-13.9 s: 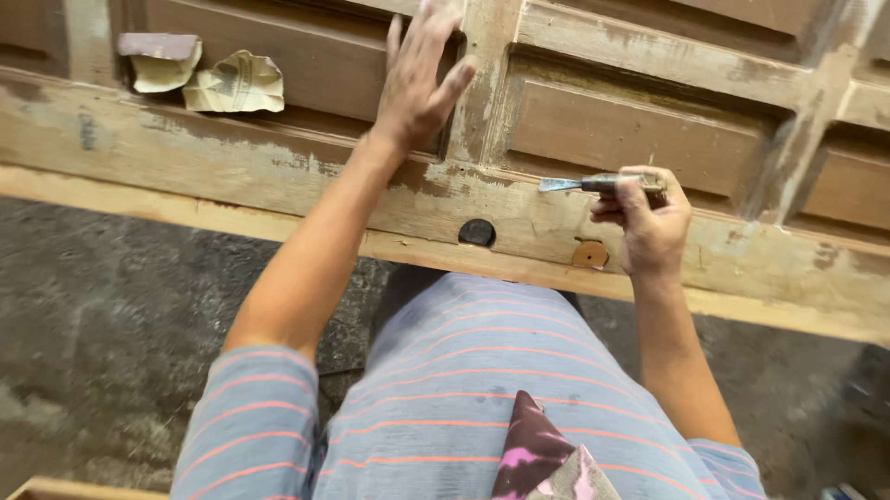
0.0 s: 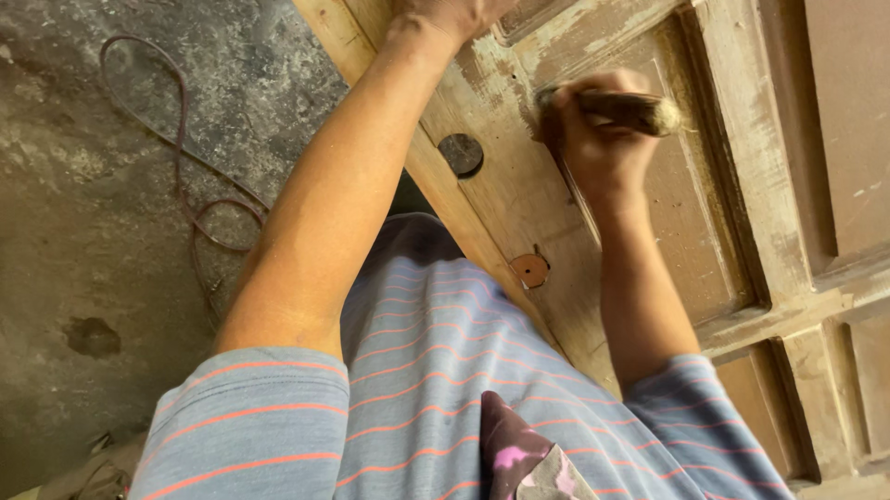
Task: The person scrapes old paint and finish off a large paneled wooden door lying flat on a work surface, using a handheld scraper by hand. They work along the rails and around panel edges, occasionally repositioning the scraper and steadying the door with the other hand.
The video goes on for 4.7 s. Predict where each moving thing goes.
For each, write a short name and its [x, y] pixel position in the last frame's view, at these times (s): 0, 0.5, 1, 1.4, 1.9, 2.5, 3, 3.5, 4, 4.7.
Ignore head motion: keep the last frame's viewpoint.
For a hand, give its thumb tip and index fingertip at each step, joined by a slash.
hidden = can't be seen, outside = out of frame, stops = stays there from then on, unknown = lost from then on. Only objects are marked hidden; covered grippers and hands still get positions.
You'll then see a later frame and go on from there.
wooden-handled metal scraper: [609, 107] [599, 110] [636, 255] [583, 272] [577, 279] [574, 314] [579, 310] [579, 322] [578, 322] [580, 177]
right hand: [562, 89]/[577, 92] [553, 99]/[559, 106] [614, 236]/[653, 232] [584, 285]/[607, 278] [572, 290]/[590, 277] [551, 315]/[591, 308] [566, 308]/[603, 304] [563, 316]/[600, 316] [565, 318]/[593, 317] [564, 183]/[598, 163]

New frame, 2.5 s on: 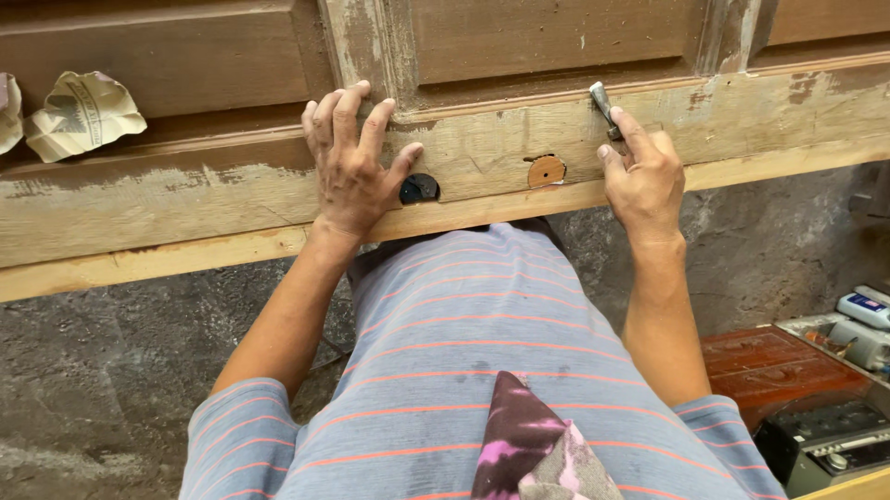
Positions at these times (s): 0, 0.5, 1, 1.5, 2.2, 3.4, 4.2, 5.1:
wooden-handled metal scraper: [615, 132] [613, 125] [624, 132] [624, 132] [473, 85] [461, 24] [455, 117] [411, 78]
left hand: [418, 149]/[389, 106] [515, 225]/[527, 161] [483, 204]/[489, 186] [519, 209]/[514, 137] [321, 118]/[282, 88] [345, 111]/[307, 76] [349, 120]/[299, 68] [303, 237]/[256, 220]
right hand: [603, 155]/[618, 112] [605, 137]/[620, 99] [610, 144]/[631, 107] [613, 144]/[628, 115] [472, 102]/[468, 65] [463, 41]/[451, 6] [465, 131]/[445, 105] [418, 90]/[397, 65]

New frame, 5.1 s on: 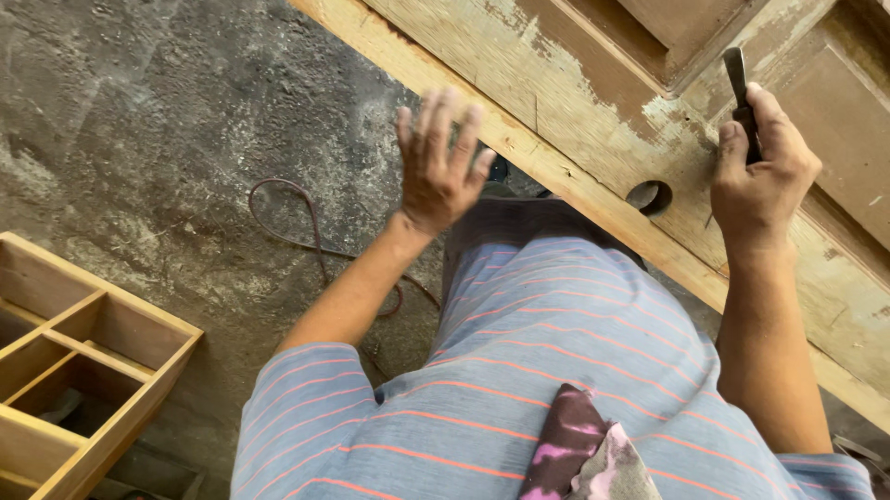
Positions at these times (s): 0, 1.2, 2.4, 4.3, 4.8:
wooden-handled metal scraper: [745, 114] [753, 89] [888, 149] outside outside
left hand: [490, 149]/[473, 100] [359, 25]/outside outside outside outside
right hand: [735, 127]/[752, 94] [742, 102]/[755, 66] outside outside outside

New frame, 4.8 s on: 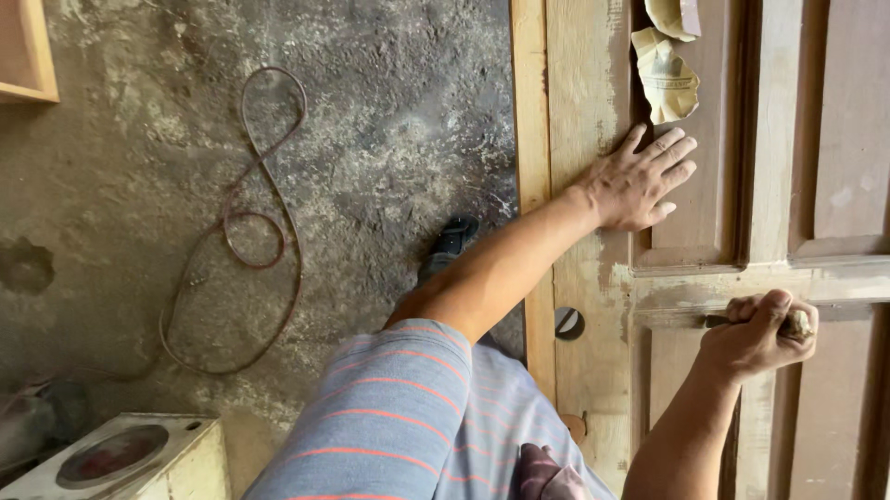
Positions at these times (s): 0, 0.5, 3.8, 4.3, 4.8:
wooden-handled metal scraper: [762, 322] [762, 322] [696, 321] [790, 375] [639, 491]
right hand: [784, 290]/[773, 315] [775, 277]/[758, 306] [715, 294]/[696, 307] [771, 334]/[763, 352] [639, 465]/[648, 473]

